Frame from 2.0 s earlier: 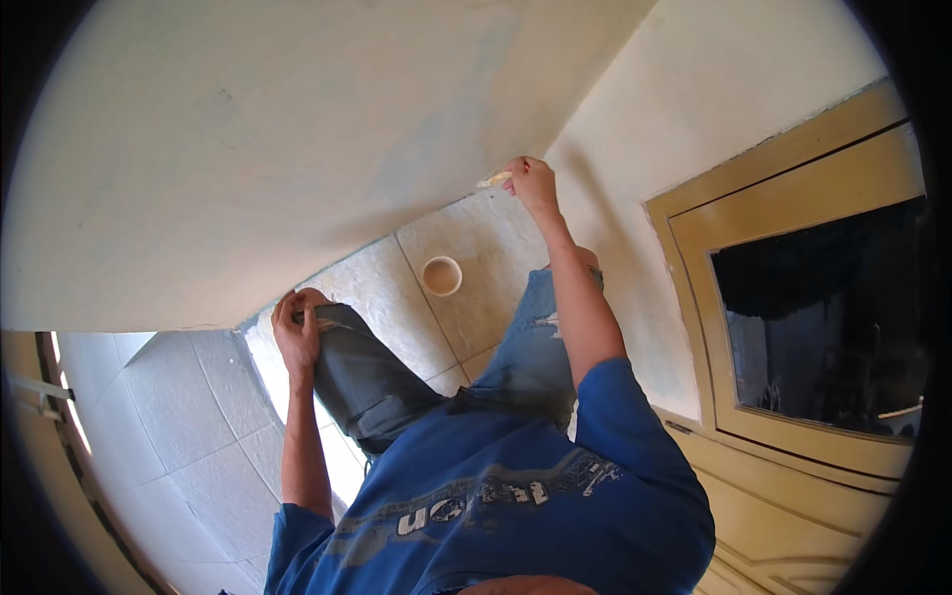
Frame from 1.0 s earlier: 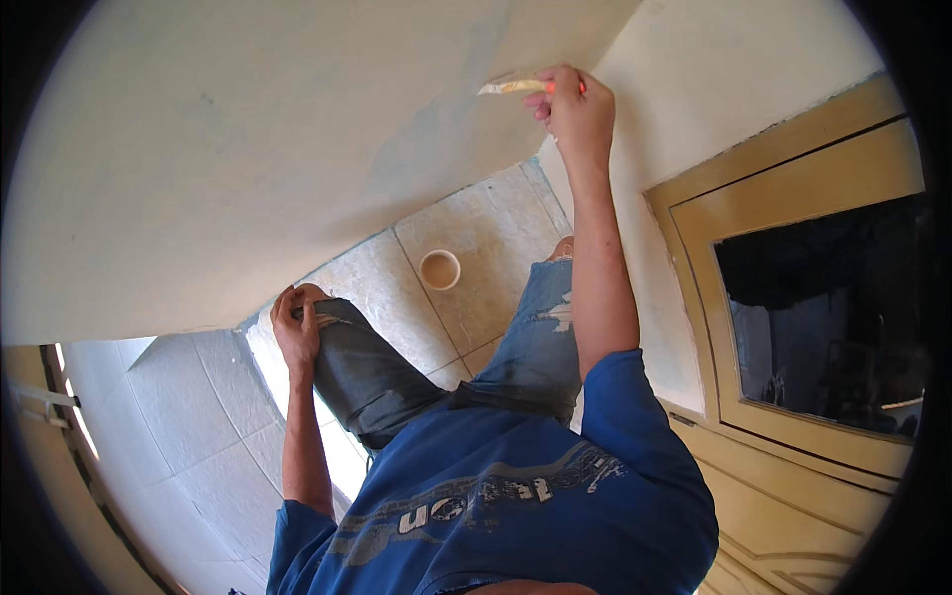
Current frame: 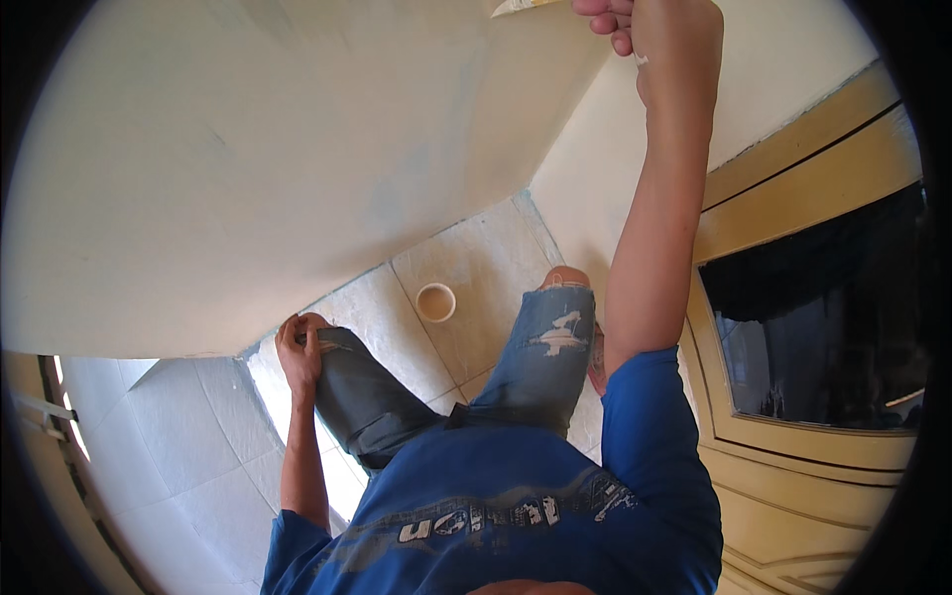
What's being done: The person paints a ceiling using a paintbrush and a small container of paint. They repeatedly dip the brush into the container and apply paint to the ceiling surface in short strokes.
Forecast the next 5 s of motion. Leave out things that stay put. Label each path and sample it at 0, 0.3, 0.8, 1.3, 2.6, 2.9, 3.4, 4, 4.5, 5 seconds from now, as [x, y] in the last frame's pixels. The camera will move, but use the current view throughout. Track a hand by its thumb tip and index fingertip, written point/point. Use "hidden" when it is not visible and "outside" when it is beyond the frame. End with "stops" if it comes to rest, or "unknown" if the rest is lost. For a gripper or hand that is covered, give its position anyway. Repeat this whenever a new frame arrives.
paintbrush with orange-tipped wooden handle: [533, 3] outside [478, 230] [464, 296] [444, 290] [440, 292] [442, 287] [451, 281] [459, 279] [460, 280]
right hand: outside outside [507, 224]/[493, 234] [479, 295]/[481, 295] [445, 288]/[452, 284] [439, 286]/[451, 285] [441, 274]/[452, 275] [467, 255]/[473, 265] [485, 250]/[486, 265] [490, 250]/[490, 264]

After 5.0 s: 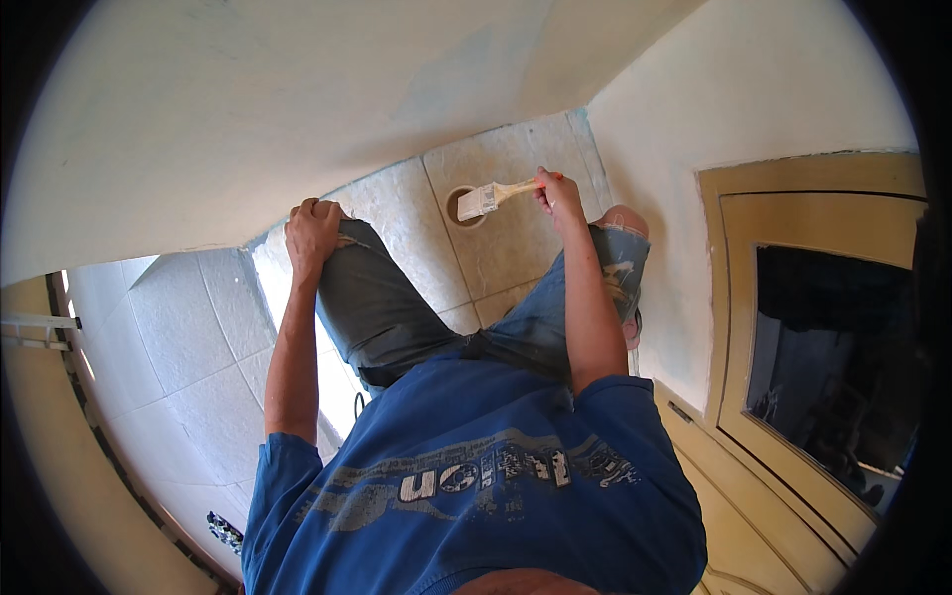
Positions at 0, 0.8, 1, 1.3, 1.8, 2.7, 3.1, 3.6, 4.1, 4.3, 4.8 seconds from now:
paintbrush with orange-tipped wooden handle: [500, 193] [500, 195] [500, 196] [500, 191] [505, 182] [540, 115] [549, 57] outside hidden hidden hidden
right hand: [538, 168]/[535, 182] [541, 169]/[537, 183] [540, 170]/[537, 185] [541, 167]/[539, 182] [551, 165]/[547, 178] [583, 113]/[569, 123] [587, 49]/[571, 54] outside unknown

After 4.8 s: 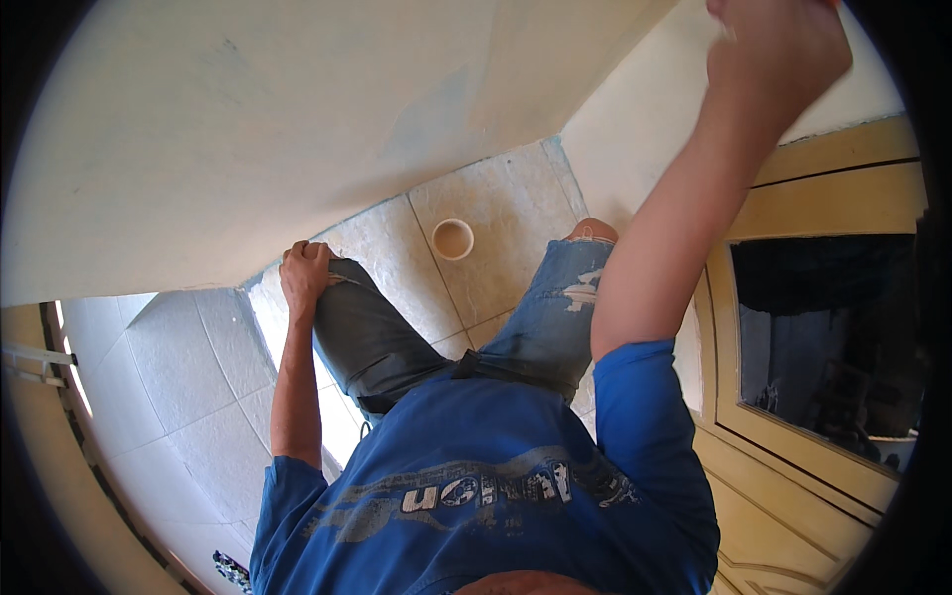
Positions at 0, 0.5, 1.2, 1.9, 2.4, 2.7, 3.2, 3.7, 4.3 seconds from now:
paintbrush with orange-tipped wooden handle: hidden [522, 154] [506, 121] [544, 22] [606, 16] [654, 15] [499, 168] [501, 163] [505, 129]

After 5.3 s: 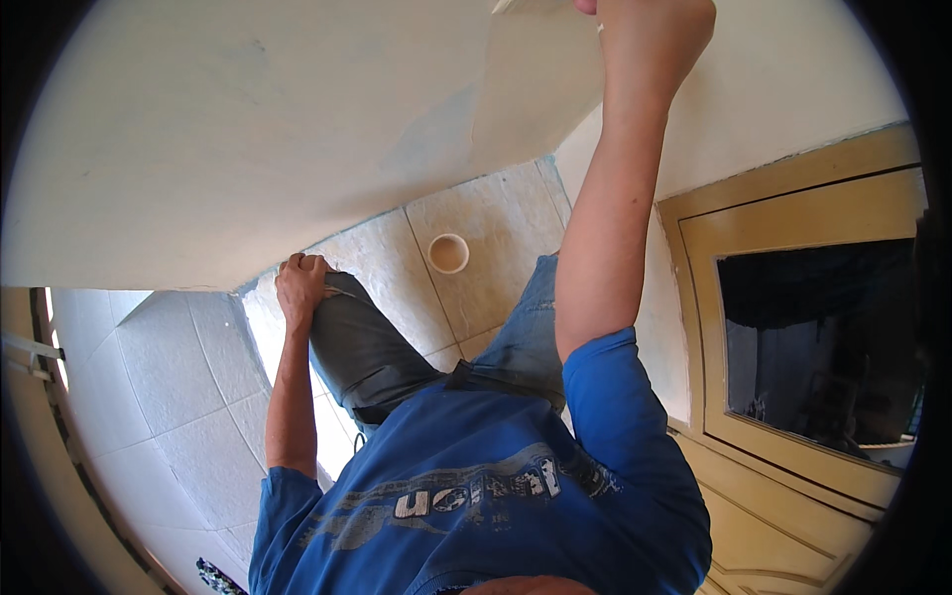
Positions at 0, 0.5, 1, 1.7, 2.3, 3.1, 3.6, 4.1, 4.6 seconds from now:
paintbrush with orange-tipped wooden handle: [507, 4] hidden hidden [486, 177] [479, 154] [504, 33] outside outside hidden

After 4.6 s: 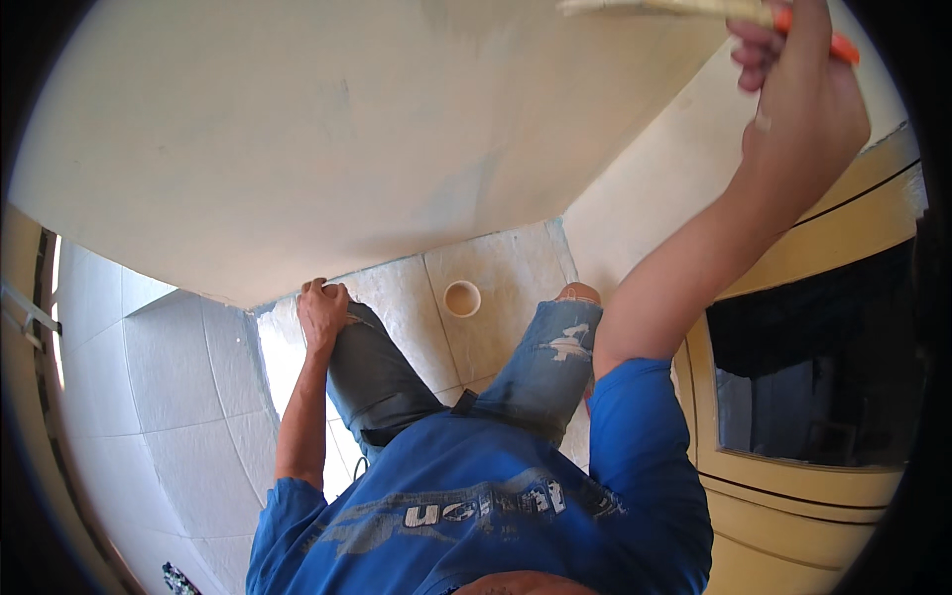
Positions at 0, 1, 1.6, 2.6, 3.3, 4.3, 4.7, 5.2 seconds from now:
paintbrush with orange-tipped wooden handle: [702, 7] [501, 247] [491, 246] [520, 196] [497, 282] [476, 247] [477, 241] [482, 210]
right hand: outside/[753, 16] [514, 239]/[509, 245] [503, 248]/[495, 249] [543, 206]/[535, 203] [517, 280]/[513, 278] [486, 256]/[479, 247] [488, 251]/[480, 242] [500, 220]/[491, 214]

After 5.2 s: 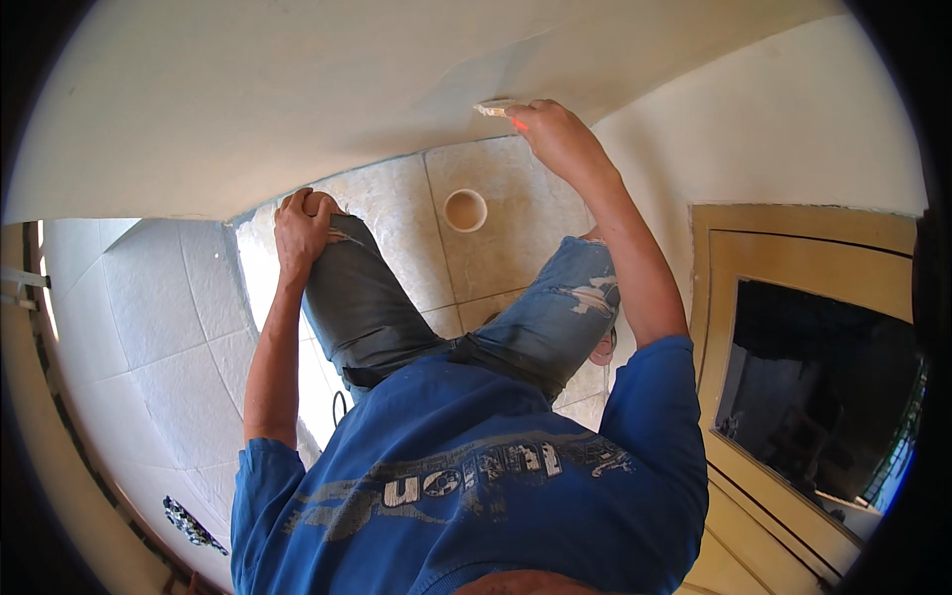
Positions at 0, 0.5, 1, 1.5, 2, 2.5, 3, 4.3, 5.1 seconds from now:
paintbrush with orange-tipped wooden handle: [503, 112] [527, 71] [568, 43] [508, 184] [480, 201] [475, 204] [488, 201] stops
right hand: [524, 126]/[513, 117] [554, 88]/[539, 66] [606, 69]/[598, 42] [533, 189]/[533, 179] [489, 200]/[491, 196] [478, 202]/[482, 199] [506, 193]/[505, 191] [523, 187]/[519, 198] [524, 186]/[522, 197]

